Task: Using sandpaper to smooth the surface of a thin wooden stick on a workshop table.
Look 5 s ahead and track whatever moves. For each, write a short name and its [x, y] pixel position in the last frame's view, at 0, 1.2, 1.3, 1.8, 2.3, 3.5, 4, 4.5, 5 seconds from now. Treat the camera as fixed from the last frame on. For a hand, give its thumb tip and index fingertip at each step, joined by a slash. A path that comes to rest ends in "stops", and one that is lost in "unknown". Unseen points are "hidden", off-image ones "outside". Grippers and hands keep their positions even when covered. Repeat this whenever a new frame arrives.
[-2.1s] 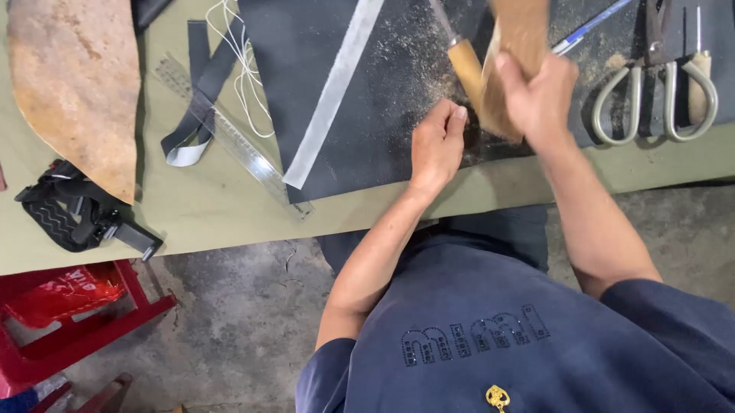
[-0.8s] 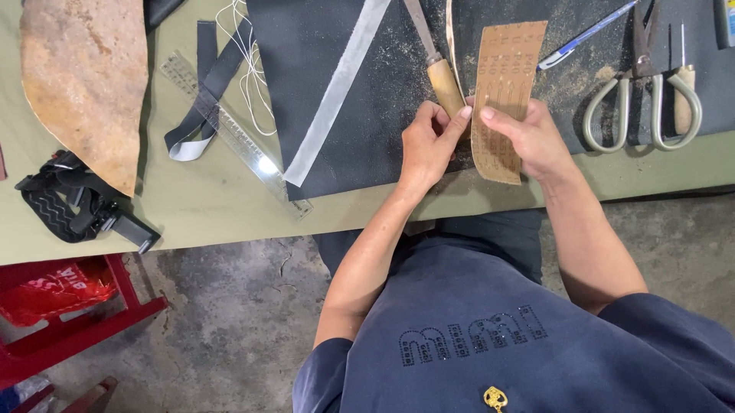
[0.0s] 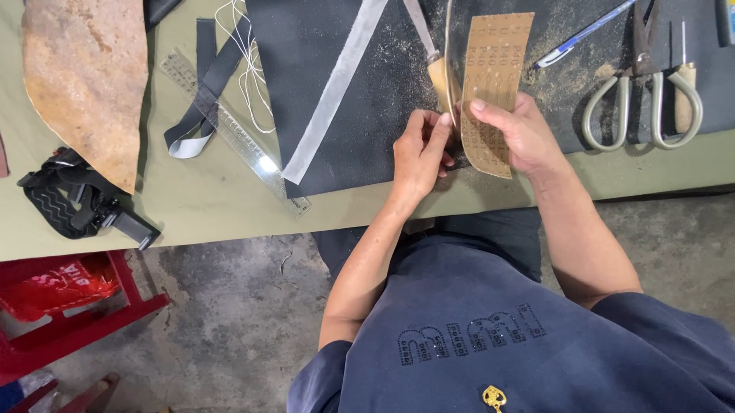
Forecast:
brown sandpaper sheet: [491, 92] [486, 121] [487, 123] [468, 227] [413, 353] [512, 73] [474, 74] [478, 59] [476, 89]
thin flat wooden stick: [449, 52] [498, 63] [490, 73] [401, 207] [286, 411] [454, 127] [447, 121] [450, 126] [455, 113]
left hand: [445, 118]/[444, 129] [420, 124]/[419, 126] [417, 131]/[416, 136] [313, 321]/[317, 332] outside [453, 130]/[463, 137] [440, 131]/[456, 142] [444, 133]/[452, 149] [442, 132]/[457, 139]
right hand: [470, 104]/[467, 97] [475, 120]/[490, 91] [478, 110]/[481, 109] [455, 141]/[473, 90] [386, 309]/[393, 288] [498, 104]/[501, 91] [462, 97]/[475, 94] [477, 67]/[489, 84] [475, 102]/[494, 109]

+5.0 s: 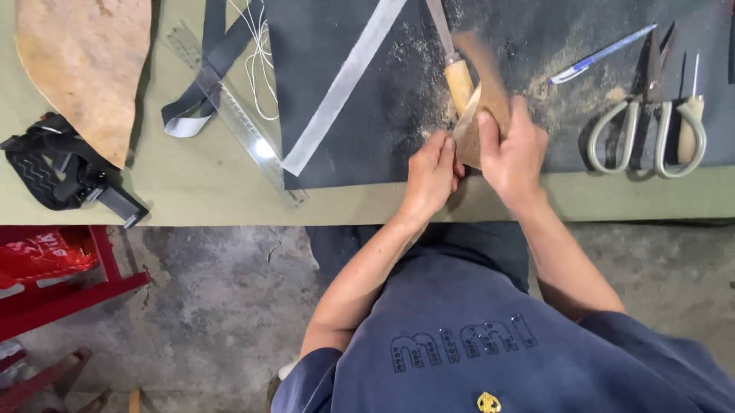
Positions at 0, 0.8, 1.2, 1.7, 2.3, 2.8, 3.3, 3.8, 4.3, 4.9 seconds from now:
brown sandpaper sheet: [487, 101] [478, 80] [473, 109] [491, 76] [483, 80] [490, 83] [459, 107] [476, 89] [494, 81] [495, 84]
thin flat wooden stick: [463, 123] [455, 134] [458, 134] [458, 131] [455, 140] [459, 137] [459, 132] [461, 133] [465, 139] [465, 138]
left hand: [448, 141]/[462, 150] [444, 146]/[457, 133] [447, 151]/[458, 134] [445, 150]/[453, 131] [442, 151]/[453, 130] [446, 153]/[464, 137] stops
right hand: [485, 114]/[503, 123] [481, 87]/[486, 85] [486, 108]/[499, 120] [491, 78]/[498, 81] [482, 94]/[497, 82] [488, 93]/[500, 100] [477, 115]/[489, 126] [483, 101]/[495, 83] [494, 88]/[501, 98] [494, 92]/[503, 98]

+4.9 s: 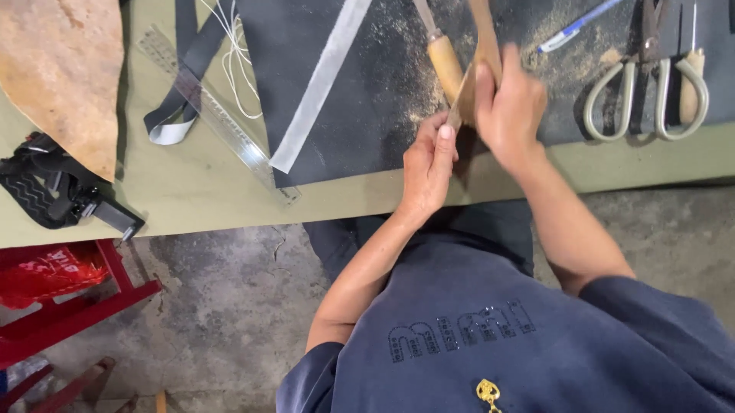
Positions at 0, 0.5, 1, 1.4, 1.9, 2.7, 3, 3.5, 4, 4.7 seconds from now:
brown sandpaper sheet: [483, 55] [467, 87] [469, 80] [473, 77] [472, 86] [468, 89] [460, 97] [504, 68] [492, 52] [479, 24]
thin flat wooden stick: [456, 115] [454, 106] [454, 106] [453, 112] [455, 108] [451, 110] [459, 98] [455, 109] [448, 122] [451, 115]
left hand: [444, 129]/[453, 116] [442, 127]/[448, 114] [438, 128]/[450, 114] [441, 129]/[449, 113] [442, 127]/[451, 115] [440, 127]/[452, 116] [441, 127]/[450, 114] [443, 125]/[456, 131] [439, 134]/[448, 146] [436, 138]/[443, 153]
right hand: [484, 63]/[493, 69] [474, 103]/[485, 98] [471, 98]/[484, 90] [474, 87]/[485, 90] [473, 103]/[485, 104] [469, 97]/[483, 97] [455, 106]/[469, 108] [477, 92]/[487, 103] [465, 77]/[484, 113] outside/[493, 14]

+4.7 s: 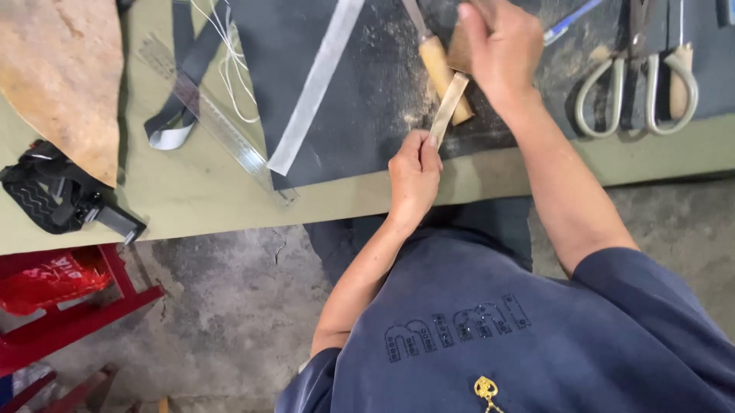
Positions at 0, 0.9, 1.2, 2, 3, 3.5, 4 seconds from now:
brown sandpaper sheet: [469, 29] [448, 39] [436, 63] [494, 18] [491, 42] [442, 61] [442, 52]
thin flat wooden stick: [443, 117] [433, 101] [433, 105] [445, 100] [446, 105] [440, 113] [437, 109]
left hand: [430, 140]/[437, 155] [425, 117]/[432, 130] [428, 117]/[434, 128] [434, 113]/[438, 127] stops
right hand: [468, 5]/[482, 19] [448, 17]/[462, 49] [442, 60]/[462, 81] [490, 7]/[502, 30] [479, 49]/[489, 77] [460, 61]/[472, 88] [462, 56]/[480, 81]

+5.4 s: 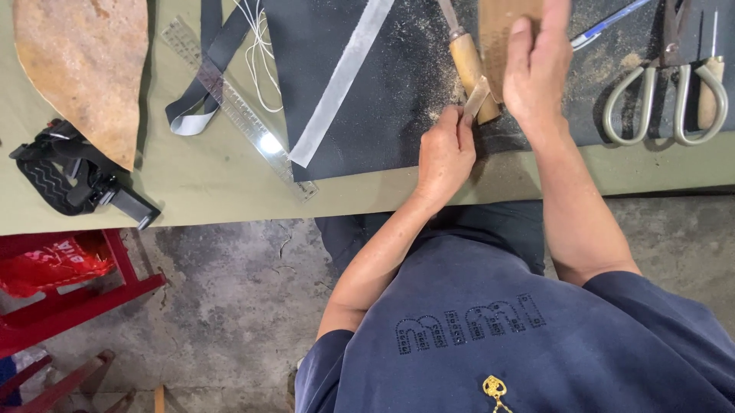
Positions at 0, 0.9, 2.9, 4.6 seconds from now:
brown sandpaper sheet: [503, 29] [475, 32] [465, 58] hidden
thin flat wooden stick: [473, 103] [469, 106] [464, 121] [476, 102]
right hand: [531, 17]/outside [478, 27]/[506, 40] [476, 58]/[503, 63] unknown

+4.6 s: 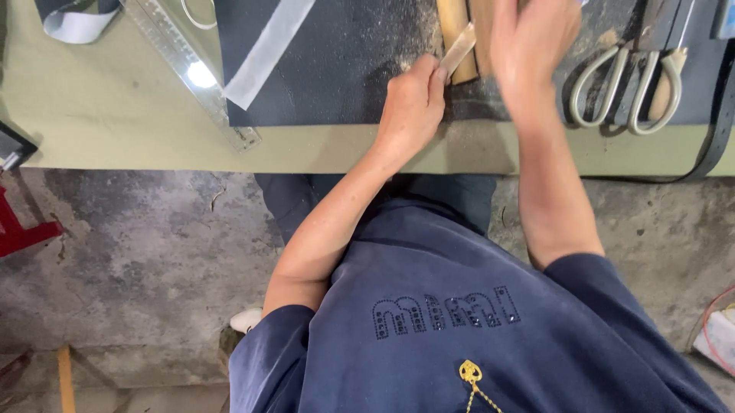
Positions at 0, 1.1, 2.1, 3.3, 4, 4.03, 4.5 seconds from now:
brown sandpaper sheet: hidden outside outside [537, 6] outside outside outside
thin flat wooden stick: [454, 55] [449, 61] [453, 56] [451, 67] [450, 72] [453, 72] [459, 66]
left hand: [441, 73]/[440, 88] [438, 74]/[436, 93] [439, 67]/[440, 89] [426, 82]/[434, 86] [444, 76]/[446, 79] stops

